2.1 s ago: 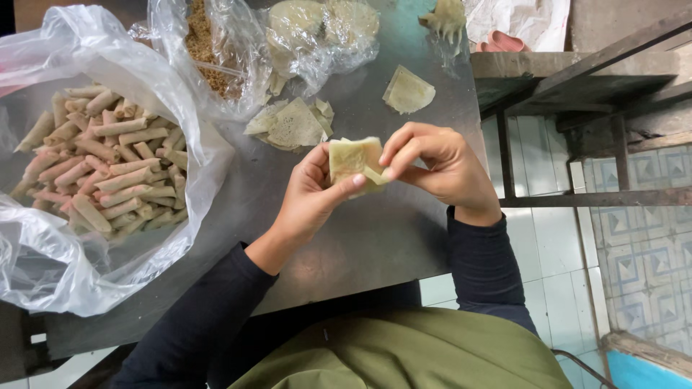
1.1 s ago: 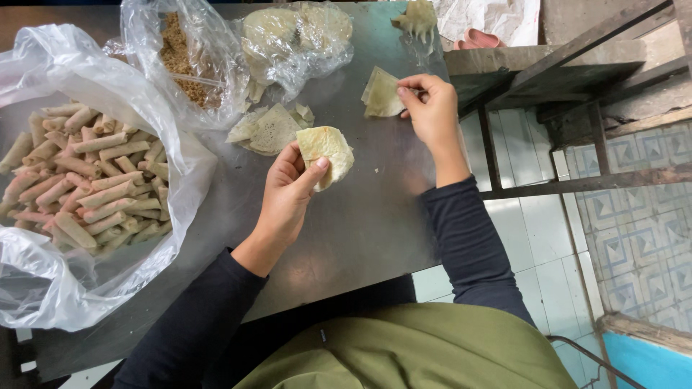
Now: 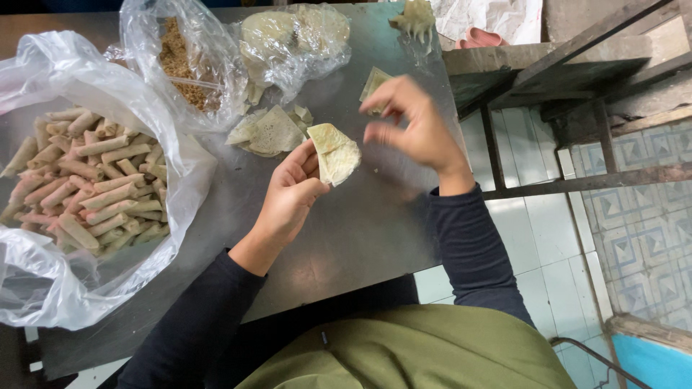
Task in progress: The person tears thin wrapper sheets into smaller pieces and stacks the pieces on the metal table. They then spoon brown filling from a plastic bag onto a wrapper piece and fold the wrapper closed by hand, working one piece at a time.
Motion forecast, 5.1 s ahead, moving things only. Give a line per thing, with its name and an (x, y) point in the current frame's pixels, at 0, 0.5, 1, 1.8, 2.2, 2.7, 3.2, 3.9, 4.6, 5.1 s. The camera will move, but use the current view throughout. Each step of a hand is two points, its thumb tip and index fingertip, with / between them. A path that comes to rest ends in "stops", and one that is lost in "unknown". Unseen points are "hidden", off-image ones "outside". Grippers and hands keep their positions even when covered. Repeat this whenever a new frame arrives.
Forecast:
stack of pale wrapper pieces: (334, 153) (329, 158) (343, 172) (343, 180) (348, 149) (331, 162) (336, 167) (329, 166) stops
speckled wrapper piece: hidden (336, 159) (372, 113) (289, 142) stops
thin pale wrapper piece: hidden hidden hidden hidden hidden (339, 162) (383, 117) (379, 109) (384, 124) (384, 124)
left hand: (324, 187)/(330, 135) (336, 189)/(336, 140) (332, 178)/(339, 153) (332, 184)/(338, 169) (326, 174)/(314, 147) (287, 160)/(332, 146) (327, 173)/(332, 150) (320, 172)/(325, 152) (309, 163)/(332, 150) (341, 186)/(333, 151)
right hand: (366, 134)/(369, 109) (339, 164)/(335, 147) (386, 106)/(375, 103) (353, 162)/(320, 133) (340, 160)/(348, 128) (340, 185)/(339, 169) (404, 103)/(391, 96) (385, 122)/(376, 114) (348, 185)/(345, 170) (350, 182)/(345, 177)

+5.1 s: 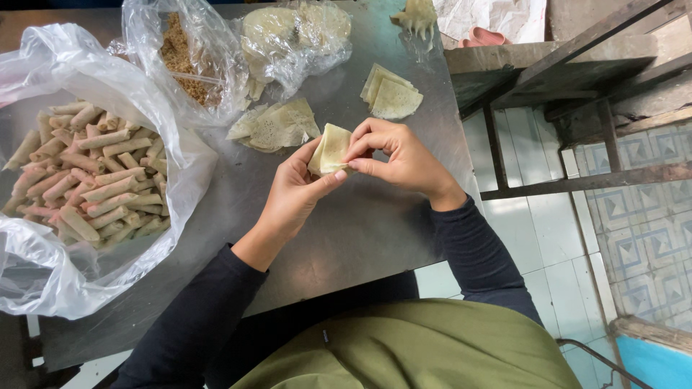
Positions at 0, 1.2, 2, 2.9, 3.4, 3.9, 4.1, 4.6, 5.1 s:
thin pale wrapper piece: (335, 149) (369, 111) (386, 101) (397, 103) (397, 103) hidden hidden hidden hidden
thin pale wrapper piece: hidden hidden hidden (337, 149) (335, 151) (391, 107) (390, 108) (418, 88) (389, 116)
left hand: (343, 174)/(334, 134) (320, 153)/(320, 135) (319, 154)/(320, 136) (343, 174)/(339, 138) (331, 160)/(328, 135) stops
right hand: (353, 169)/(347, 162) (382, 106)/(379, 100) (393, 118)/(384, 110) (352, 167)/(348, 161) (353, 156)/(354, 149) (404, 117)/(401, 113) (401, 122)/(398, 117) (434, 83)/(436, 81) (396, 129)/(396, 123)

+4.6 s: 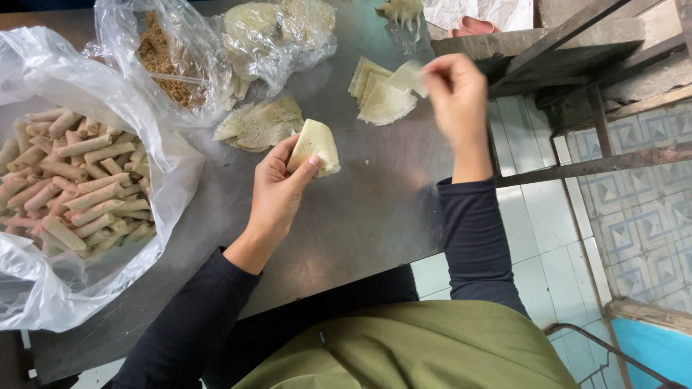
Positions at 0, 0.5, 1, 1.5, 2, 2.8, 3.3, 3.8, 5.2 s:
thin pale wrapper piece: (409, 79) (379, 110) (383, 115) (380, 114) (383, 114) (383, 113) (383, 113) (387, 110) (390, 106)
right hand: (425, 73)/(427, 71) (387, 123)/(386, 116) (403, 109)/(406, 100) (399, 106)/(402, 101) (401, 102)/(404, 100) (407, 102)/(414, 100) (407, 101)/(412, 100) (412, 95)/(418, 92) (359, 139)/(368, 119)

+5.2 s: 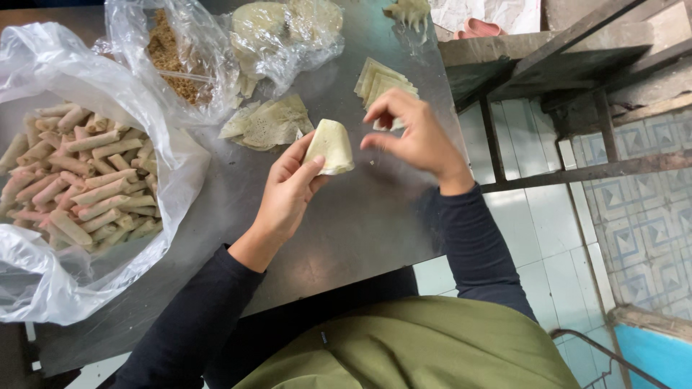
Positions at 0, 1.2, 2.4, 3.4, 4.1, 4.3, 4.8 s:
stack of pale wrapper pieces: (331, 147) (314, 151) (321, 152) (343, 151) (334, 154) stops
thin pale wrapper piece: hidden (427, 77) (397, 116) (398, 114) hidden hidden hidden
thin pale wrapper piece: hidden hidden hidden (433, 95) (402, 121) stops
left hand: (320, 158)/(324, 132) (308, 153)/(310, 134) (317, 157)/(318, 137) (331, 173)/(335, 134) (331, 175)/(334, 137) (330, 175)/(333, 137) (337, 182)/(339, 136)
right hand: (362, 141)/(371, 121) (426, 84)/(424, 79) (402, 133)/(394, 126) (442, 93)/(437, 84) (410, 141)/(400, 134) (406, 142)/(396, 134) (353, 174)/(349, 167)

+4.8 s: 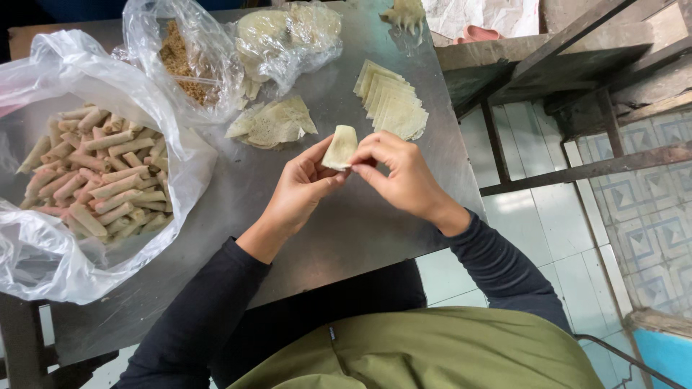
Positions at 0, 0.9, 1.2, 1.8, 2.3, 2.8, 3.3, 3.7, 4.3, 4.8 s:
stack of pale wrapper pieces: (339, 149) (334, 148) (320, 142) (314, 145) (321, 148) (314, 146) (315, 158) (308, 147) (312, 155) (307, 148)
thin pale wrapper piece: (343, 149) (390, 130) (388, 121) (377, 128) (362, 126) (362, 126) (362, 126) (362, 126) hidden hidden
thin pale wrapper piece: hidden hidden hidden hidden (322, 150) (315, 148) (334, 146) (321, 136) (380, 125) (368, 125)
left hand: (341, 179)/(341, 134) (326, 163)/(329, 137) (316, 158)/(317, 132) (310, 157)/(313, 133) (323, 174)/(325, 138) (323, 169)/(319, 136) (313, 160)/(316, 146) (297, 152)/(303, 143) stops
right hand: (356, 169)/(352, 162) (408, 122)/(405, 118) (405, 130)/(392, 123) (387, 144)/(374, 138) (329, 172)/(329, 157) (331, 159)/(325, 151) (346, 149)/(339, 141) (385, 120)/(377, 117) (392, 125)/(385, 112) (380, 130)/(371, 126)

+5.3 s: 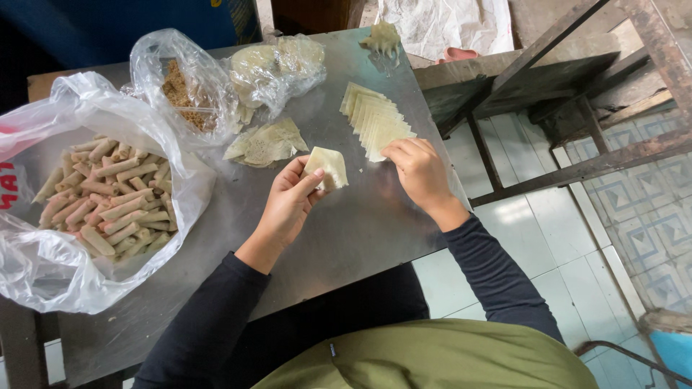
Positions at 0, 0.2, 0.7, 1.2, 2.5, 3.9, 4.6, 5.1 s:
stack of pale wrapper pieces: (328, 169) (327, 167) (332, 165) (328, 154) (358, 167) hidden hidden hidden
thin pale wrapper piece: hidden hidden (335, 165) (377, 133) (398, 149) (418, 147) stops
left hand: (320, 169)/(326, 162) (321, 171)/(328, 157) (337, 185)/(329, 153) (313, 162)/(318, 157) (355, 166)/(359, 162) (400, 157)/(348, 111) (420, 148)/(355, 92) (422, 150)/(358, 95)
right hand: (398, 158)/(386, 154) (395, 159)/(384, 155) (346, 189)/(343, 175) (398, 124)/(393, 117) (416, 156)/(407, 137) (433, 21)/outside (438, 135)/(404, 134) (449, 103)/(416, 91)

